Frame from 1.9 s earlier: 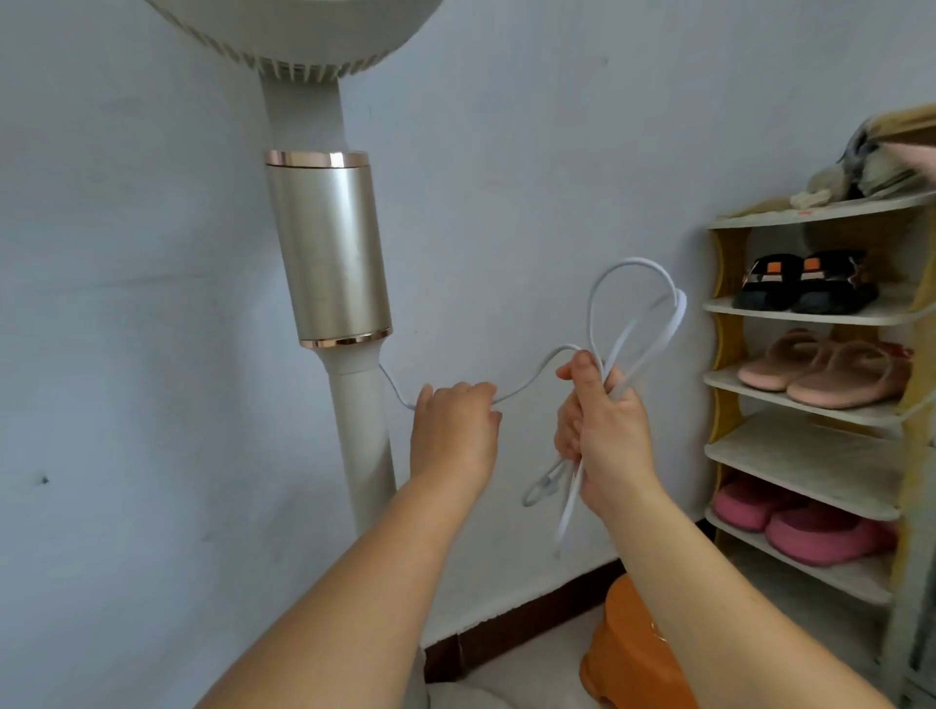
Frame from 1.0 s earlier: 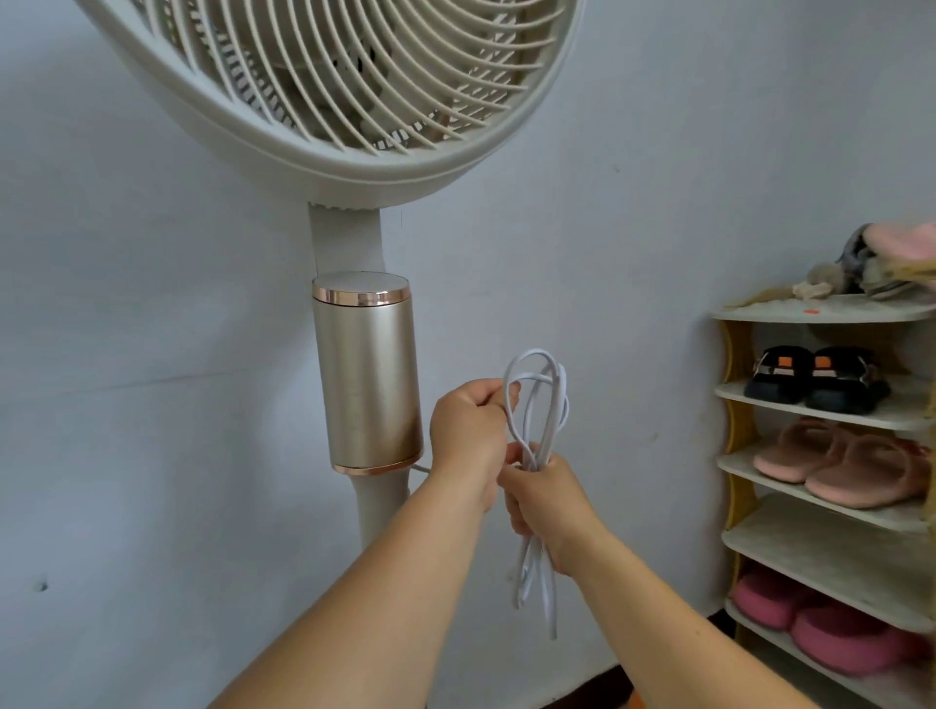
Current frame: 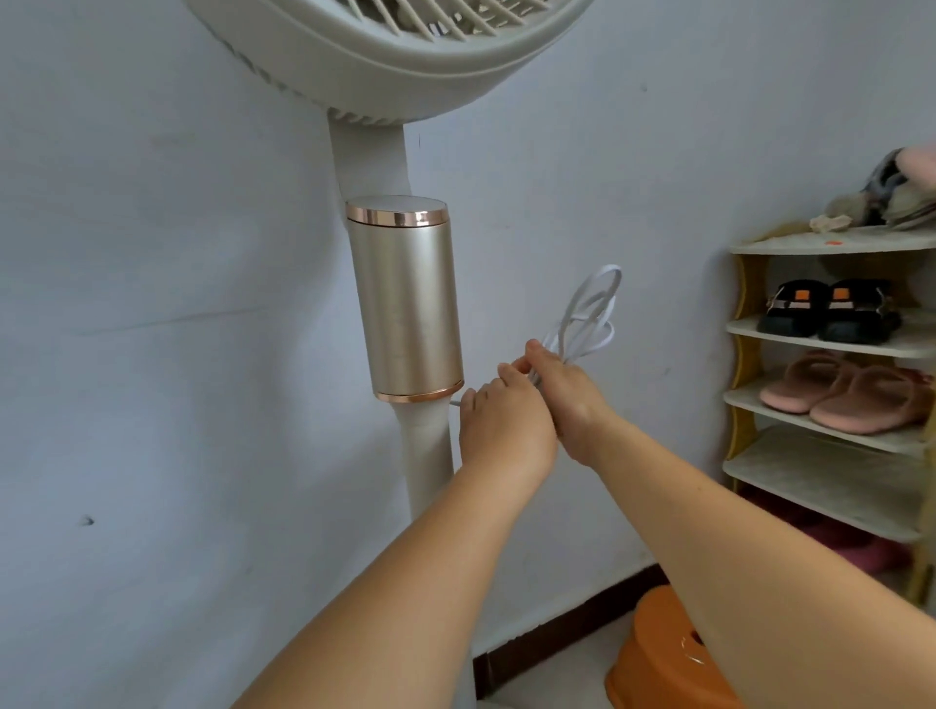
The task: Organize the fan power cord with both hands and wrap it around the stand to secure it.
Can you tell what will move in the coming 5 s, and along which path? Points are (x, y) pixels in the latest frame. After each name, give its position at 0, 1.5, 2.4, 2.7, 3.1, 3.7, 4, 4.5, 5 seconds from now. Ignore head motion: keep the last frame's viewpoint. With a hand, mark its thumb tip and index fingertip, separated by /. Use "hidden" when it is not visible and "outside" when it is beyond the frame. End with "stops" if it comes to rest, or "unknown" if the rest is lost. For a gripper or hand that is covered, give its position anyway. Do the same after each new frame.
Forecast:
white fan power cord: (541, 373) (529, 407) (528, 417) (527, 417) (531, 419) (527, 422) (526, 422) (532, 420) (534, 414)
thin wire twist tie: (683, 642) (683, 642) (683, 642) (683, 642) (656, 612) (613, 563) (589, 537) (571, 497) (547, 444)
left hand: (518, 416)/(495, 360) (507, 416)/(499, 415) (496, 436)/(496, 426) (493, 437)/(497, 428) (495, 437)/(507, 433) (494, 440)/(507, 437) (495, 442)/(506, 438) (506, 425)/(517, 431) (520, 409)/(513, 418)
right hand: (524, 342)/(501, 378) (539, 434)/(529, 437) (647, 675)/(665, 648) (645, 674)/(668, 644) (649, 677)/(669, 646) (617, 634)/(623, 595) (560, 552)/(568, 524) (516, 444)/(518, 431) (513, 409)/(513, 395)

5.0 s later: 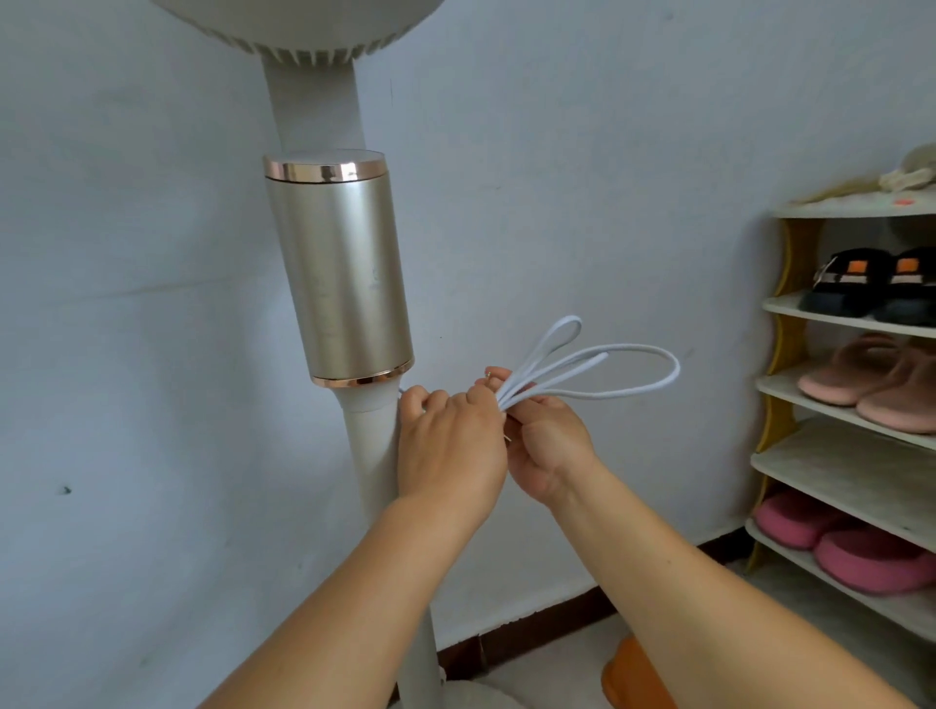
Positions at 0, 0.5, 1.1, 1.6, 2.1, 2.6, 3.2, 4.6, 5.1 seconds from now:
white fan power cord: (505, 401) (506, 390) (502, 381) (499, 377) (503, 380) (503, 370) (500, 364) (495, 360) (498, 357)
thin wire twist tie: (507, 436) (501, 380) (505, 389) (515, 385) (499, 393) (491, 371) (485, 361) (481, 361) (485, 353)
left hand: (486, 395)/(483, 403) (493, 385)/(485, 397) (494, 368)/(484, 393) (493, 364)/(485, 388) (486, 373)/(483, 403) (485, 365)/(498, 383) (494, 353)/(494, 387) (489, 360)/(502, 383) (489, 361)/(506, 384)
right hand: (486, 394)/(482, 378) (494, 398)/(478, 383) (495, 396)/(518, 371) (511, 384)/(556, 379) (524, 387)/(514, 386) (526, 373)/(505, 348) (495, 336)/(477, 336) (505, 356)/(505, 362) (501, 361)/(490, 344)

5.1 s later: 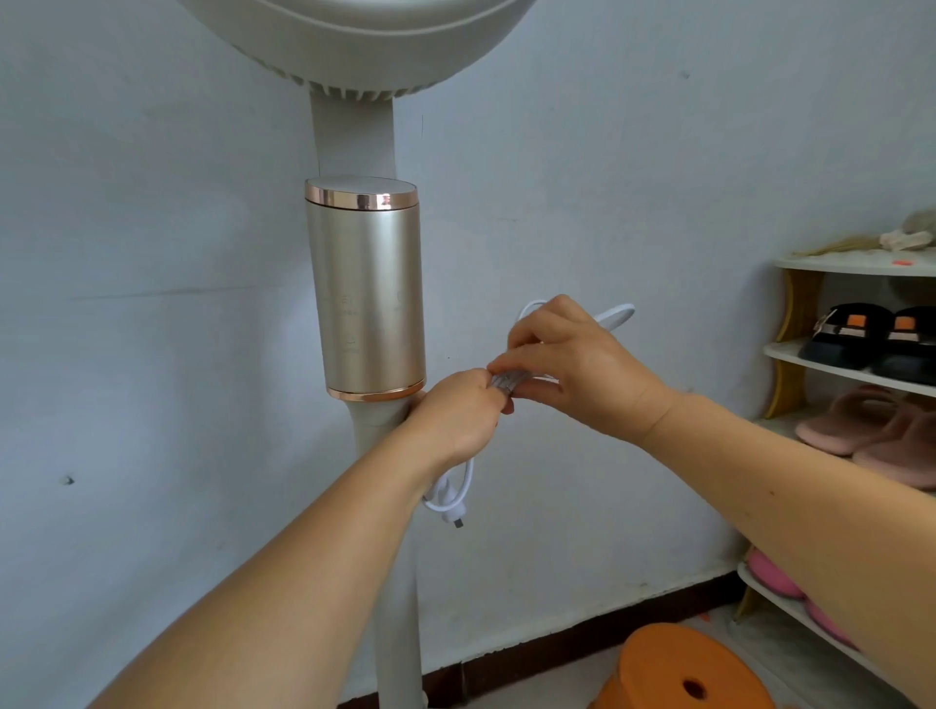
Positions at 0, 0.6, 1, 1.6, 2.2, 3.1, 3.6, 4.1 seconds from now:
white fan power cord: (506, 383) (505, 388) (505, 390) (504, 392) (500, 385) (498, 365) (501, 359) (513, 391)
left hand: (497, 386)/(512, 410) (503, 383)/(495, 405) (495, 385)/(499, 404) (495, 384)/(495, 408) (501, 382)/(504, 405) (492, 361)/(508, 385) (491, 348)/(510, 363) (501, 392)/(521, 371)
right hand: (509, 388)/(499, 370) (501, 378)/(496, 371) (509, 386)/(501, 377) (513, 382)/(508, 381) (510, 372)/(512, 372) (519, 353)/(512, 364) (503, 365)/(502, 380) (524, 407)/(518, 405)

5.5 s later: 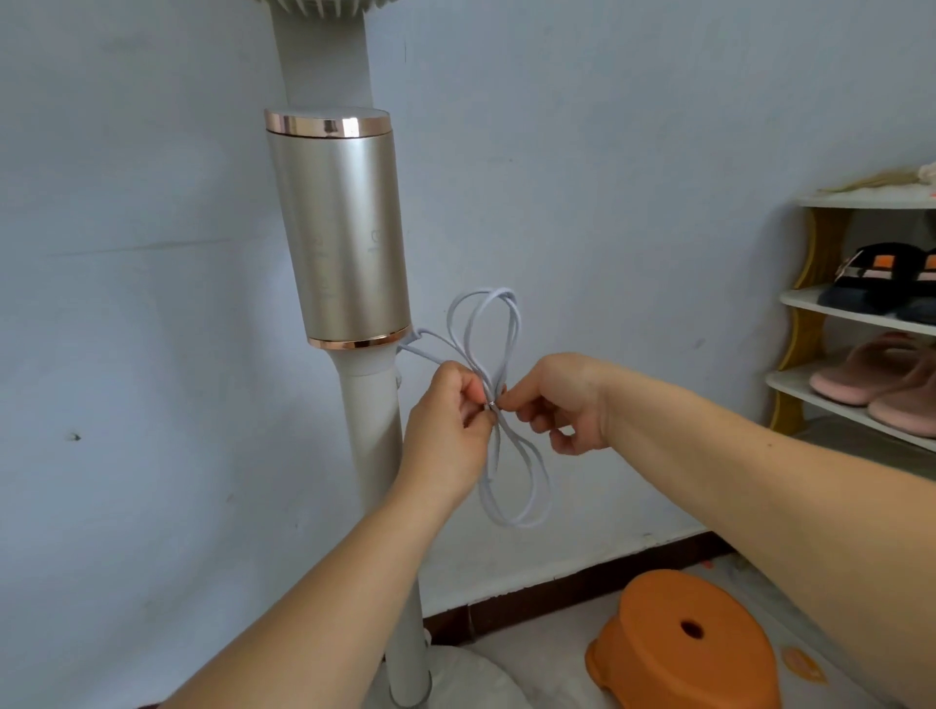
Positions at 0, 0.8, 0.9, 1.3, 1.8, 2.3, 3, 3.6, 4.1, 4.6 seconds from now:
white fan power cord: (493, 405) (470, 427) (468, 428) (443, 435) (465, 408) (465, 398) (411, 436) stops
thin wire twist tie: (493, 405) (471, 427) (471, 428) (451, 434) hidden hidden (426, 441) (426, 441) hidden hidden
left hand: (486, 409)/(484, 399) (475, 426)/(465, 421) (473, 429)/(463, 424) (457, 442)/(456, 435) (452, 431)/(443, 397) (455, 445)/(456, 421) (313, 478)/(315, 425) (346, 474)/(326, 401) (317, 458)/(309, 391) (312, 465)/(321, 405)
right hand: (500, 413)/(509, 408) (485, 419)/(480, 421) (482, 423)/(479, 424) (451, 420)/(447, 428) (456, 397)/(462, 406) (454, 390)/(464, 398) (448, 432)/(444, 421) (417, 444)/(428, 386) (367, 417)/(421, 387) (354, 401)/(397, 397)

